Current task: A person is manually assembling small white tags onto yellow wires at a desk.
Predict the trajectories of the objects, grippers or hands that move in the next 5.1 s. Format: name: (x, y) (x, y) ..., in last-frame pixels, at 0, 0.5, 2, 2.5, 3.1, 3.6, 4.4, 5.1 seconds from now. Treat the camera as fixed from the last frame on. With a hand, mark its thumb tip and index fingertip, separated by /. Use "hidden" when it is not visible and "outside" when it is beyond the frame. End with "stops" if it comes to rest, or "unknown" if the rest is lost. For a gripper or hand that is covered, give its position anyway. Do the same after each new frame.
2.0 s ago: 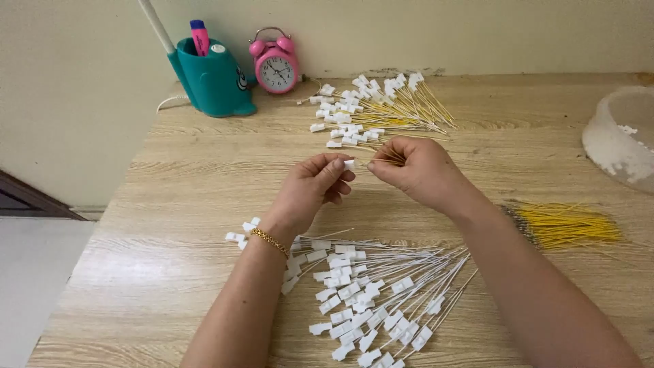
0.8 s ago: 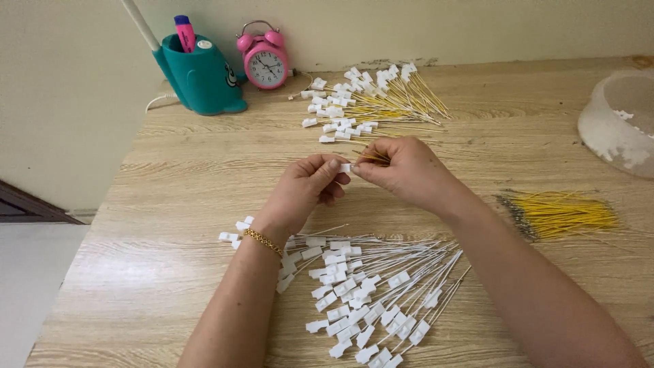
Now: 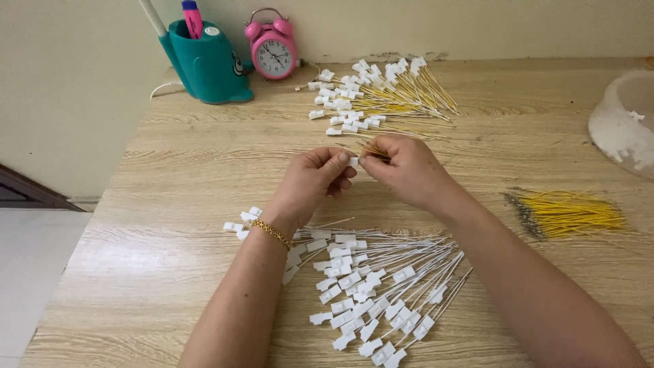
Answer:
white connector with wire: (353, 162) (355, 151) (365, 139) stops
white connector with wire: hidden hidden (344, 207) (326, 169) (342, 167) (342, 166) (343, 163) (340, 161)
small bunch of yellow wires: (375, 151) (385, 139) (381, 152) (394, 140) (381, 153) (376, 155) (383, 150) (381, 149)
left hand: (346, 155)/(353, 158) (264, 202)/(269, 178) (347, 216)/(351, 204) (327, 165)/(333, 153) (344, 166)/(347, 159) (346, 166)/(346, 156) (338, 163)/(343, 153) (333, 161)/(338, 148)
right hand: (363, 164)/(367, 169) (381, 149)/(380, 148) (367, 161)/(363, 159) (389, 148)/(387, 148) (369, 167)/(365, 166) (357, 164)/(358, 162) (363, 161)/(364, 162) (362, 162)/(364, 162)

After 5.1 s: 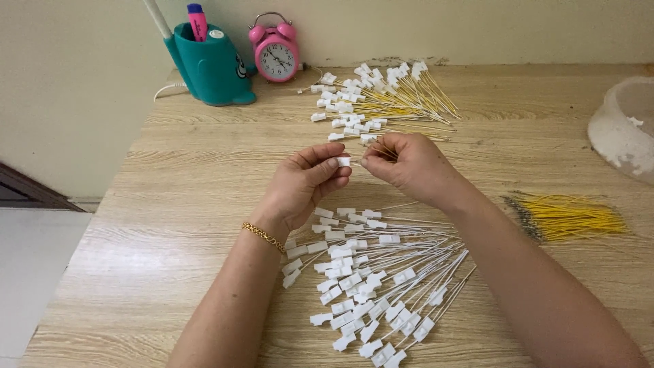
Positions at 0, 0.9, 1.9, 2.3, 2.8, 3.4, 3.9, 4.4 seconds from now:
white connector with wire: (342, 162) (351, 166) (358, 139) (344, 143) stops
white connector with wire: (345, 212) (345, 212) hidden hidden (352, 212) (344, 193) (339, 163) (340, 161)
small bunch of yellow wires: (383, 150) (379, 153) (384, 137) (388, 126) (379, 152) (381, 146) (377, 154) (379, 152)
left hand: (336, 162)/(341, 149) (345, 167)/(346, 152) (372, 192)/(359, 161) (361, 198)/(363, 193) (351, 217)/(352, 212) (342, 201)/(349, 191) (344, 165)/(347, 152) (333, 159)/(340, 151)
right hand: (365, 163)/(366, 163) (362, 166)/(363, 169) (379, 144)/(377, 147) (385, 130)/(380, 134) (364, 159)/(363, 158) (367, 151)/(368, 153) (362, 161)/(364, 157) (361, 168)/(362, 164)

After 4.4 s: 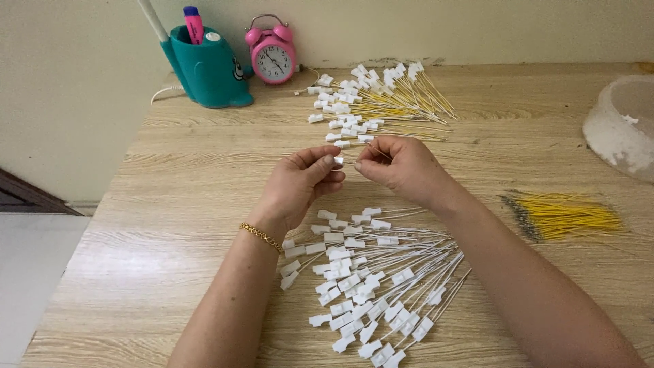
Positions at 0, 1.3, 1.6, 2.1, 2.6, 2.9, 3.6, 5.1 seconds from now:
white connector with wire: (337, 162) (344, 164) (346, 165) (345, 163) (347, 161) (360, 129) hidden hidden
white connector with wire: (371, 212) (371, 212) (371, 212) (371, 212) (371, 212) (371, 212) hidden (339, 163)
small bunch of yellow wires: (376, 152) (373, 152) (367, 155) (365, 155) (368, 153) (379, 137) (379, 132) (371, 160)
left hand: (330, 159)/(337, 152) (337, 156)/(344, 157) (338, 157)/(345, 158) (338, 156)/(345, 158) (339, 154)/(345, 155) (368, 202)/(363, 177) (371, 198)/(367, 191) (335, 164)/(338, 147)
right hand: (358, 169)/(360, 164) (364, 164)/(361, 164) (361, 169)/(358, 168) (363, 170)/(359, 174) (357, 158)/(354, 161) (378, 141)/(370, 139) (376, 135)/(372, 138) (360, 166)/(357, 164)

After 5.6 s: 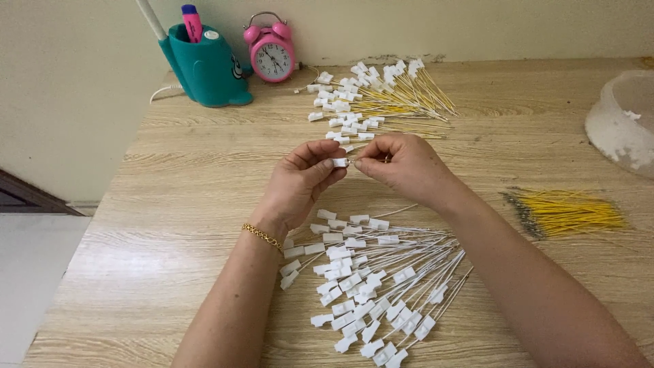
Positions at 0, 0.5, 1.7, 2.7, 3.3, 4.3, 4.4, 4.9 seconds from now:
white connector with wire: (339, 163) (339, 162) (344, 166) (364, 135) hidden hidden hidden hidden
white connector with wire: (359, 219) (359, 219) (359, 219) (359, 219) (364, 215) (353, 187) (352, 185) (328, 172)
small bunch of yellow wires: hidden hidden hidden hidden hidden (538, 167) (540, 152) (453, 130)
left hand: (333, 163)/(336, 144) (334, 164)/(336, 144) (341, 168)/(341, 148) (344, 186)/(345, 162) (366, 219)/(359, 223) (350, 191)/(353, 191) (350, 189)/(352, 190) (343, 176)/(349, 168)
right hand: (361, 168)/(358, 165) (363, 166)/(361, 165) (365, 172)/(364, 170) (386, 147)/(377, 142) (482, 144)/(476, 136) (547, 178)/(545, 188) (552, 162)/(552, 164) (452, 142)/(450, 141)

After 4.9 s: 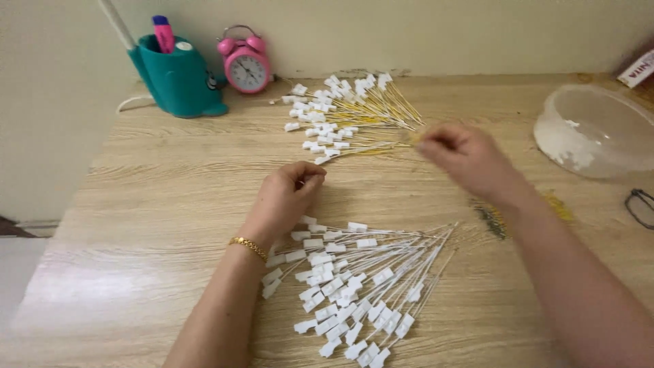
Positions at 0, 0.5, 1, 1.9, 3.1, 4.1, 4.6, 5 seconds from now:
white connector with wire: (305, 181) hidden hidden hidden (321, 174) (326, 176) (327, 177) (327, 169)
small bunch of yellow wires: (419, 139) (333, 170) (333, 168) (351, 163) (354, 162) (353, 161) (341, 165) (346, 159)
left hand: (319, 185)/(325, 177) (322, 173)/(324, 172) (321, 174)/(320, 175) (327, 177)/(329, 178) (311, 173)/(318, 165) (318, 179)/(324, 171) (320, 177)/(326, 170) (312, 190)/(314, 166)
right hand: (418, 150)/(416, 149) (337, 176)/(335, 176) (336, 179)/(335, 177) (335, 180)/(338, 179) (343, 176)/(343, 174) (345, 181)/(345, 184) (342, 176)/(341, 175) (347, 169)/(344, 172)

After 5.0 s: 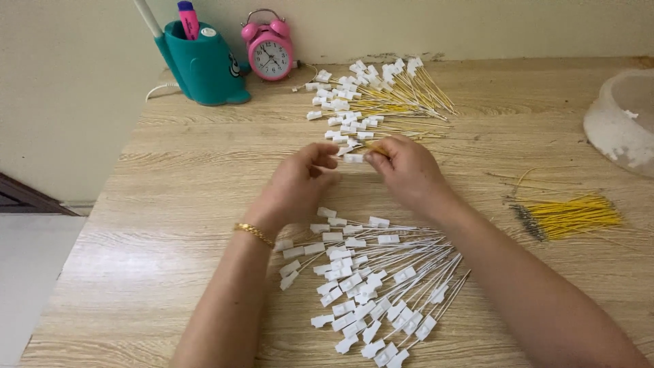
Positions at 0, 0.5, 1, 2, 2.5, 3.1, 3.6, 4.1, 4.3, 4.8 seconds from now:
white connector with wire: (327, 213) (327, 201) (335, 171) (340, 168) (339, 165) (346, 165) (348, 163) (346, 164) (346, 165) (338, 162)
white connector with wire: (379, 222) (379, 222) (390, 188) stops
small bunch of yellow wires: (374, 148) (392, 140) (372, 145) (370, 153) (374, 145) (377, 155) stops
left hand: (336, 180)/(340, 154) (324, 211)/(328, 197) (329, 168)/(335, 160) (347, 165)/(348, 167) (339, 159)/(342, 156) (343, 160)/(347, 149) (343, 163)/(348, 148) (344, 165)/(347, 148) (342, 166)/(346, 147) (331, 163)/(335, 144)
right hand: (374, 159)/(371, 162) (387, 145)/(386, 148) (366, 156)/(365, 165) (357, 164)/(359, 168) (365, 161)/(367, 163) (364, 169)/(365, 170) (364, 164)/(366, 166) (364, 169)/(365, 171) (366, 171)/(367, 172) (368, 173)/(370, 175)

